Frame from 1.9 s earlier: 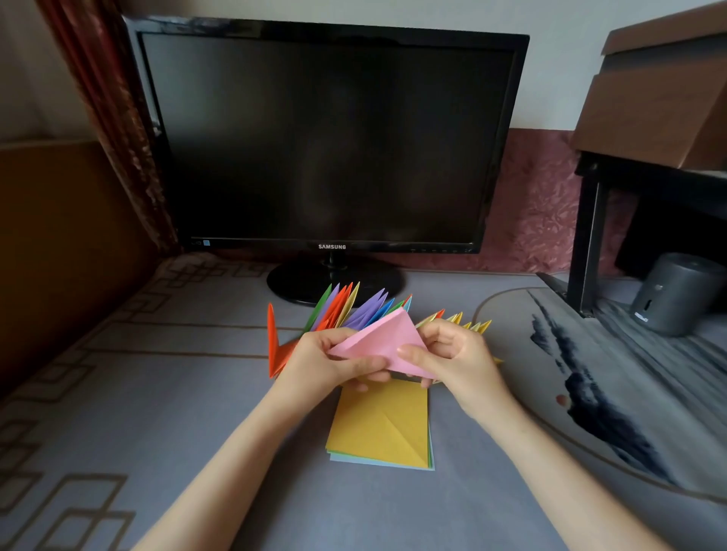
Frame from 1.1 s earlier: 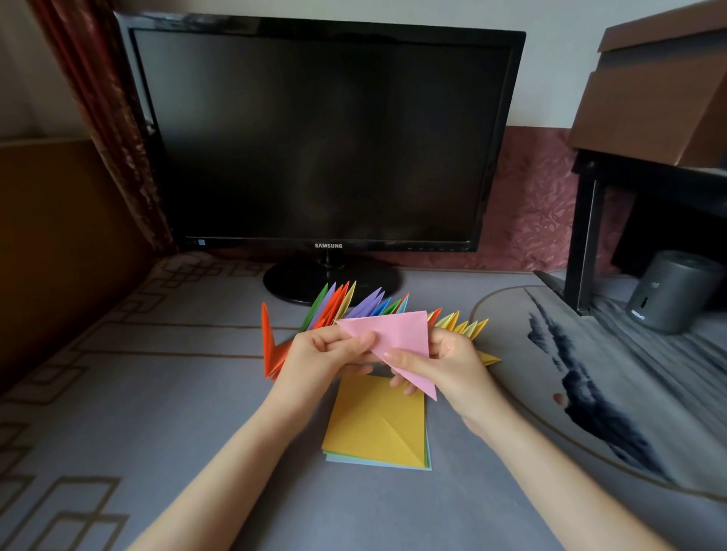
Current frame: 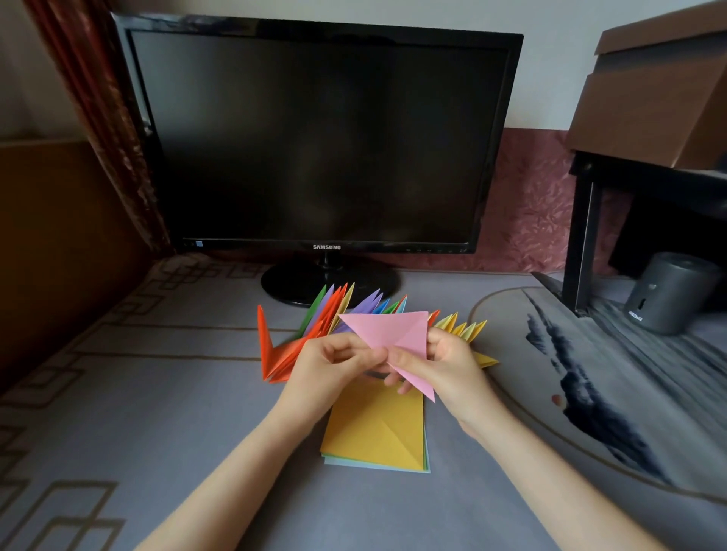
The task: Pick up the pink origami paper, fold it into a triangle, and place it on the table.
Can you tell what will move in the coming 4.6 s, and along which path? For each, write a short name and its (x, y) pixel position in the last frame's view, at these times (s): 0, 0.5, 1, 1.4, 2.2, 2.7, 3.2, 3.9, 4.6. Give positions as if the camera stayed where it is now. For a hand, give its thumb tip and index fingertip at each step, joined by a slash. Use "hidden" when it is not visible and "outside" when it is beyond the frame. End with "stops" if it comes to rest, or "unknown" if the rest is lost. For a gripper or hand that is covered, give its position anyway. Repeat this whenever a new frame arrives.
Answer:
pink origami paper: (399, 339) (374, 326) (378, 344) (389, 331) (393, 335) (383, 338) (397, 372) (394, 370) (359, 324)
left hand: (384, 354)/(385, 359) (359, 331)/(363, 341) (364, 338)/(374, 348) (373, 331)/(391, 354) (384, 355)/(384, 348) (364, 337)/(370, 337) (384, 352)/(393, 351) (382, 350)/(391, 352) (338, 320)/(347, 315)
right hand: (384, 351)/(384, 335) (378, 368)/(382, 340) (394, 363)/(380, 349) (392, 347)/(397, 335) (384, 357)/(383, 359) (377, 373)/(375, 343) (388, 349)/(388, 346) (410, 324)/(385, 339) (403, 331)/(386, 341)

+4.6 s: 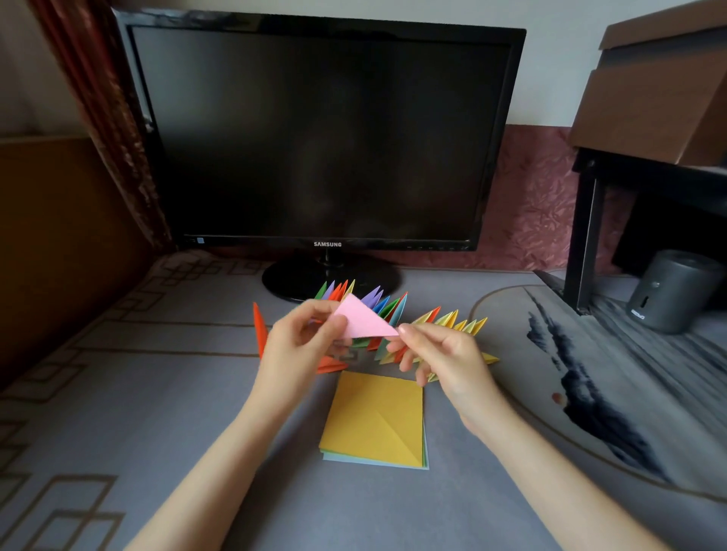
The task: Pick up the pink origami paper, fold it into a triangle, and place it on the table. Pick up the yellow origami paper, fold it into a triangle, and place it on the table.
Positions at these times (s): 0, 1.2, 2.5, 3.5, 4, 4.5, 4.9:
pink origami paper: (359, 320) (312, 358) (304, 340) (275, 327) stops
yellow origami paper: (374, 418) (374, 418) (377, 416) (380, 359) (366, 345) (383, 339) (384, 339)
left hand: (338, 317)/(347, 312) (297, 349)/(307, 340) (335, 311)/(351, 313) (356, 328)/(360, 327) (339, 316)/(343, 315) (352, 320)/(363, 334) (375, 346)/(364, 336)
right hand: (403, 328)/(386, 337) (388, 351)/(376, 363) (367, 400)/(370, 362) (410, 318)/(402, 320) (394, 379)/(360, 351) (393, 341)/(402, 329) (395, 337)/(404, 313)

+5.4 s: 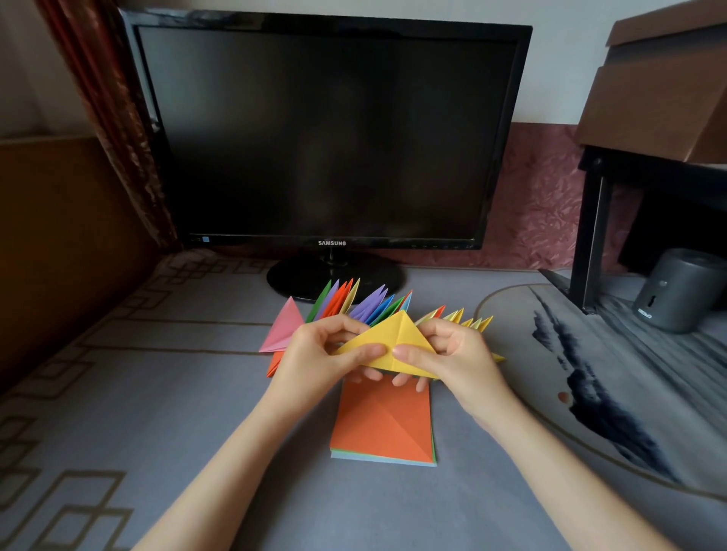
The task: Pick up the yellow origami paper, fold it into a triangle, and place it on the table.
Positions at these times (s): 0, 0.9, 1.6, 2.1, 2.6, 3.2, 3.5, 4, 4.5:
yellow origami paper: (395, 344) (395, 335) (420, 315) (399, 323) (384, 316) (373, 315) (376, 324) (388, 323) (392, 327)
left hand: (383, 350)/(374, 340) (375, 357)/(355, 347) (343, 314)/(330, 296) (389, 344)/(380, 344) (368, 324)/(359, 328) (365, 326)/(352, 325) (364, 327)/(361, 330) (370, 332)/(387, 346) (385, 344)/(387, 343)
right hand: (393, 348)/(397, 341) (395, 357)/(401, 343) (416, 329)/(421, 321) (395, 345)/(399, 333) (386, 355)/(396, 314) (381, 361)/(389, 316) (432, 326)/(407, 297) (396, 345)/(397, 340) (392, 353)/(396, 337)

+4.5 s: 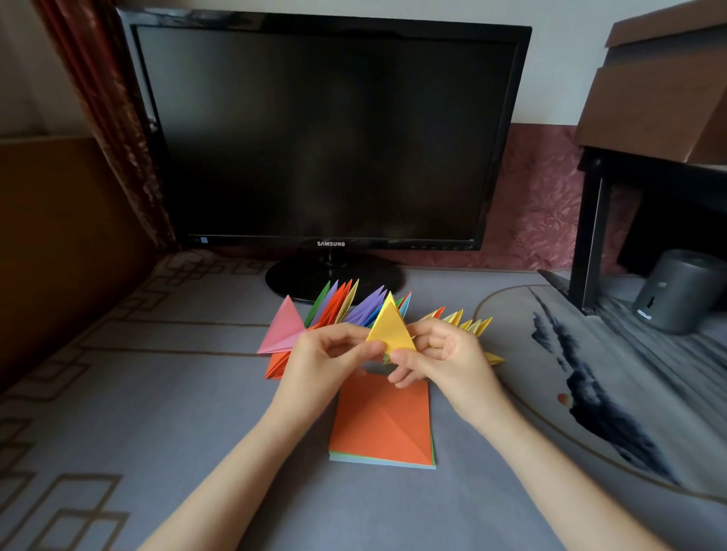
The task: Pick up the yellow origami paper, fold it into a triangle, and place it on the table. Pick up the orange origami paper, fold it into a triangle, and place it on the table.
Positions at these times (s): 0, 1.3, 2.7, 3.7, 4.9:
yellow origami paper: (391, 328) (384, 342) (252, 300) (302, 344) (249, 345)
orange origami paper: (383, 418) (383, 418) (383, 418) (383, 418) (390, 371)
left hand: (384, 345)/(386, 345) (369, 331)/(379, 329) (227, 288)/(237, 288) (293, 335)/(290, 331) (375, 335)/(374, 321)
right hand: (391, 355)/(395, 338) (389, 342)/(385, 339) (412, 329)/(394, 340) (380, 372)/(381, 367) (401, 334)/(410, 338)

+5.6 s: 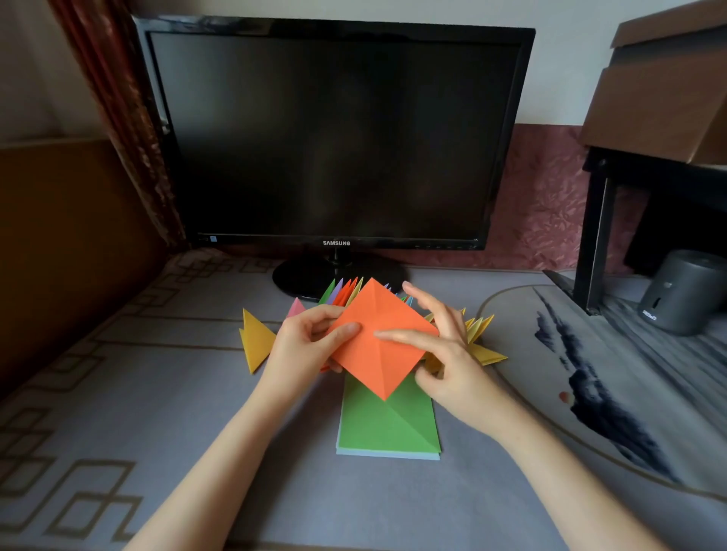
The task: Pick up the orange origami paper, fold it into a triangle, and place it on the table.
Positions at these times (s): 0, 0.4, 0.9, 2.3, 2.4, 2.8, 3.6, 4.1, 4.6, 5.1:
orange origami paper: (381, 339) (386, 326) (394, 344) (396, 337) (398, 336) (414, 323) (397, 322) (374, 309) (365, 301) (388, 336)
left hand: (354, 324)/(356, 318) (363, 327)/(369, 329) (382, 340)/(384, 343) (385, 360)/(371, 343) (379, 354)/(367, 340) (364, 329)/(365, 309) (379, 335)/(372, 332) (362, 317)/(359, 315) (352, 311)/(348, 312) (372, 332)/(374, 323)
right hand: (423, 367)/(371, 339) (390, 346)/(392, 351) (401, 339)/(411, 320) (391, 353)/(397, 351) (394, 348)/(401, 349) (409, 334)/(412, 337) (385, 350)/(397, 315) (390, 347)/(396, 311) (391, 344)/(399, 304) (403, 351)/(391, 338)

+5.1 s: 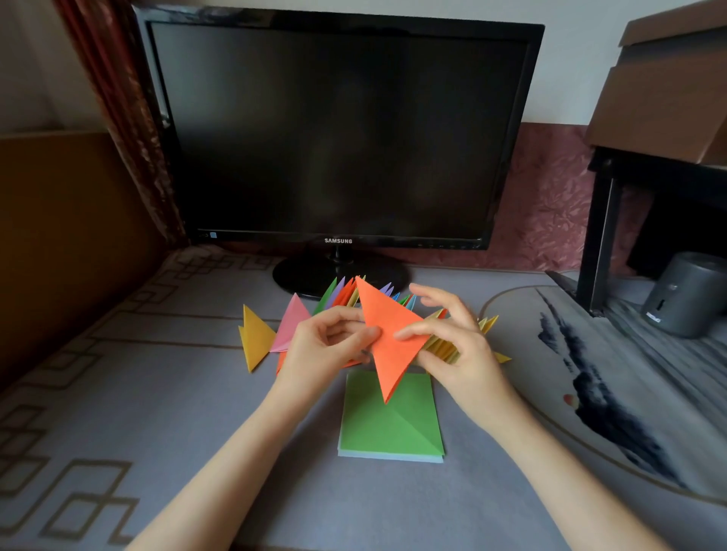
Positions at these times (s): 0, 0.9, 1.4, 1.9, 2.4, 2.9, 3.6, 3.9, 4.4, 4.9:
orange origami paper: (391, 336) (391, 335) (388, 337) (387, 340) (391, 338) (393, 323) (394, 320) (392, 321) (391, 319) (327, 295)
left hand: (375, 332)/(377, 323) (383, 328)/(387, 313) (378, 327)/(384, 324) (372, 318)/(377, 333) (394, 363)/(389, 340) (389, 348)/(380, 333) (390, 346)/(371, 334) (389, 345)/(365, 325) (386, 344)/(366, 327) (311, 282)/(329, 284)
right hand: (406, 351)/(395, 338) (399, 339)/(400, 341) (399, 340)/(403, 337) (397, 340)/(400, 338) (404, 339)/(409, 340) (385, 353)/(387, 351) (413, 325)/(410, 343) (418, 318)/(414, 337) (432, 317)/(420, 334) (441, 312)/(422, 337)

